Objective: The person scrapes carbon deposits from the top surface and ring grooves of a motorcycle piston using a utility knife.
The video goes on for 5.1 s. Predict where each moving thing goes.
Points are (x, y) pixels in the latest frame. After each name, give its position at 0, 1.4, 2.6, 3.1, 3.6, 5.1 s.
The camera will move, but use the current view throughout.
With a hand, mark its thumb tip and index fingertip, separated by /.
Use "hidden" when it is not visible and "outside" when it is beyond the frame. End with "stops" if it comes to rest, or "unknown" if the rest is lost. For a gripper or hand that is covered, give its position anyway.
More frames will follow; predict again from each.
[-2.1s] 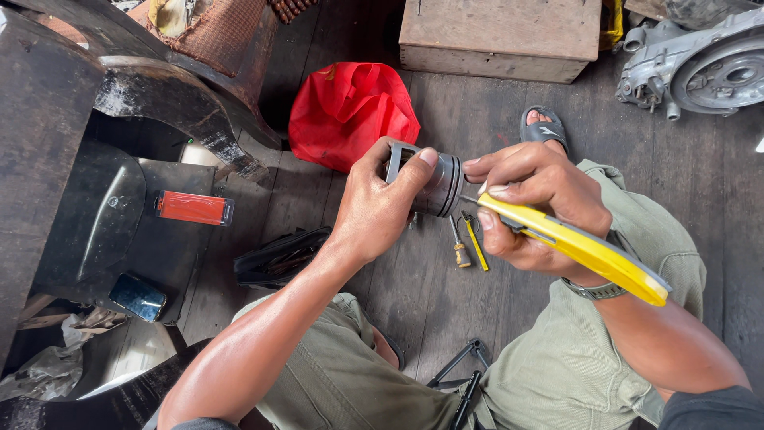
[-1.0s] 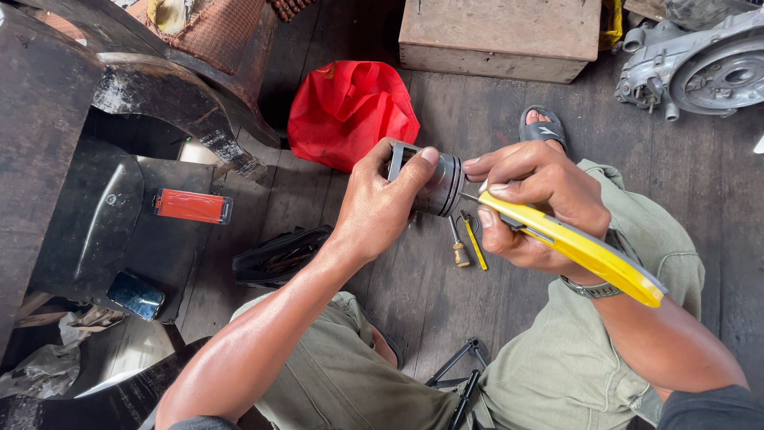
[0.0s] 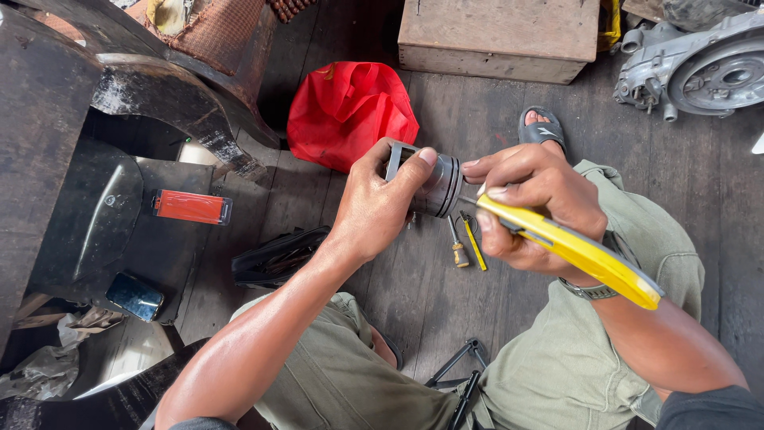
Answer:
yellow utility knife: (565, 244) (574, 239) (584, 220) (582, 232) (582, 234) (576, 244)
left hand: (428, 154)/(416, 181) (434, 157)/(424, 178) (443, 167)/(432, 171) (439, 167)/(433, 172) (440, 168)/(432, 176) (421, 154)/(437, 165)
right hand: (485, 201)/(506, 204) (490, 201)/(510, 203) (505, 185)/(519, 180) (494, 203)/(514, 197) (495, 208)/(515, 199) (489, 212)/(509, 209)

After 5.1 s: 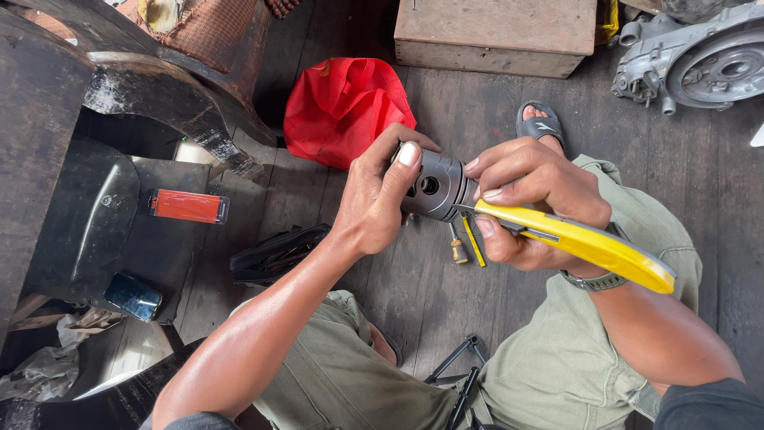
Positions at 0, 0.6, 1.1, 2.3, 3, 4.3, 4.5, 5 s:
yellow utility knife: (572, 239) (568, 242) (564, 246) (565, 234) (579, 224) (564, 220) (577, 214) (579, 210)
left hand: (415, 149)/(432, 161) (441, 180)/(433, 145) (423, 154)/(443, 143) (427, 158)/(436, 154) (423, 163)/(441, 145) (411, 143)/(440, 133) (408, 144)/(437, 136) (406, 143)/(440, 130)
right hand: (484, 207)/(505, 204) (479, 207)/(502, 203) (476, 215)/(493, 204) (465, 217)/(480, 205) (475, 205)/(495, 203) (467, 198)/(483, 198) (475, 193)/(497, 189) (475, 193)/(491, 189)

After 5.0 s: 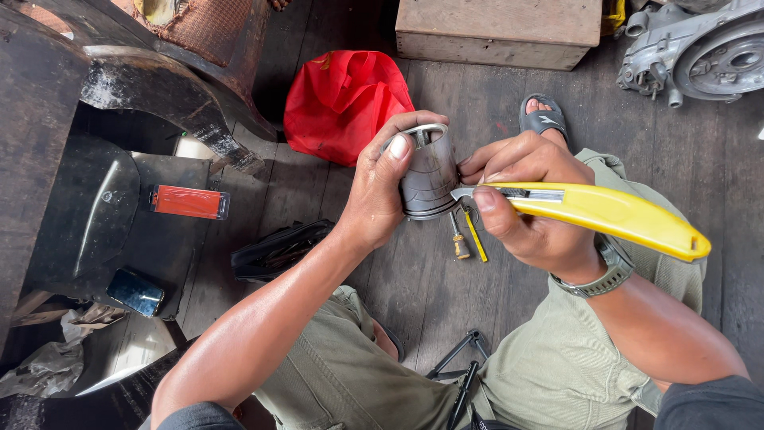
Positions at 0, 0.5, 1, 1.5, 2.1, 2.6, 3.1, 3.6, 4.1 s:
left hand: (407, 140)/(442, 126) (407, 142)/(439, 124) (405, 139)/(437, 116) (391, 135)/(442, 116) (389, 135)/(444, 114) (393, 137)/(448, 117) (399, 131)/(451, 120) (401, 130)/(449, 121) (406, 136)/(448, 121)
right hand: (478, 190)/(495, 187) (478, 186)/(494, 191) (483, 188)/(495, 188) (486, 185)/(504, 181) (488, 189)/(501, 184) (498, 186)/(503, 177) (490, 184)/(503, 174) (495, 181)/(508, 171) (487, 191)/(503, 180)

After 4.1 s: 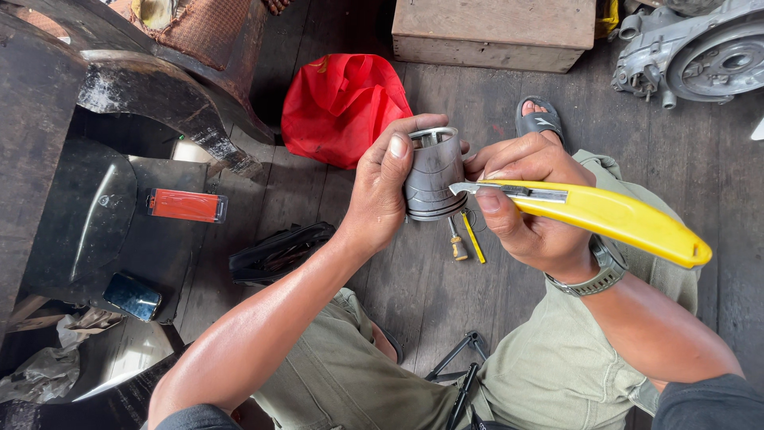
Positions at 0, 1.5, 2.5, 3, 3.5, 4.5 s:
yellow utility knife: (583, 209) (607, 185) (586, 201) (588, 198) (597, 192) (570, 208)
left hand: (403, 138)/(444, 123) (394, 134)/(464, 118) (402, 135)/(460, 132) (401, 134)/(458, 129) (386, 132)/(452, 132) (394, 140)/(444, 130)
right hand: (483, 192)/(500, 181) (512, 169)/(524, 156) (493, 182)/(509, 168) (493, 179)/(510, 164) (503, 171)/(517, 160) (475, 185)/(492, 176)

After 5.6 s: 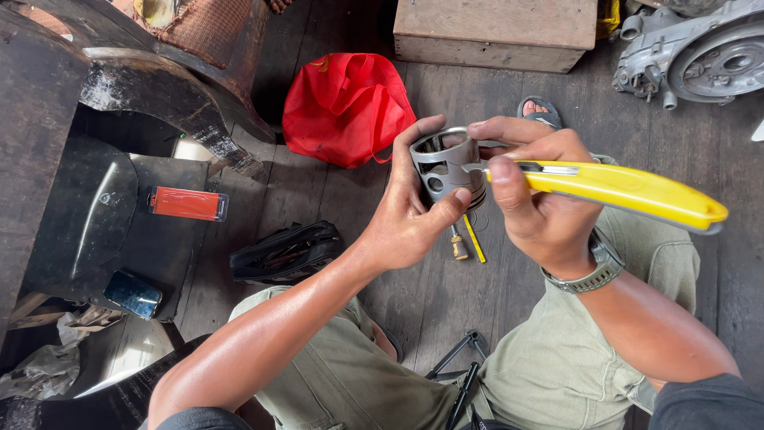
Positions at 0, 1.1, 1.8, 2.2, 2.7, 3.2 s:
yellow utility knife: (597, 184) (603, 178) (610, 175) (596, 180) stops
left hand: (465, 193)/(442, 123) (477, 188)/(435, 126) (480, 193)/(434, 130) (482, 191)/(436, 132) (485, 192)/(430, 130) (490, 199)/(430, 134)
right hand: (501, 164)/(512, 156) (507, 153)/(517, 149) (513, 148)/(523, 155) (500, 154)/(503, 160) stops

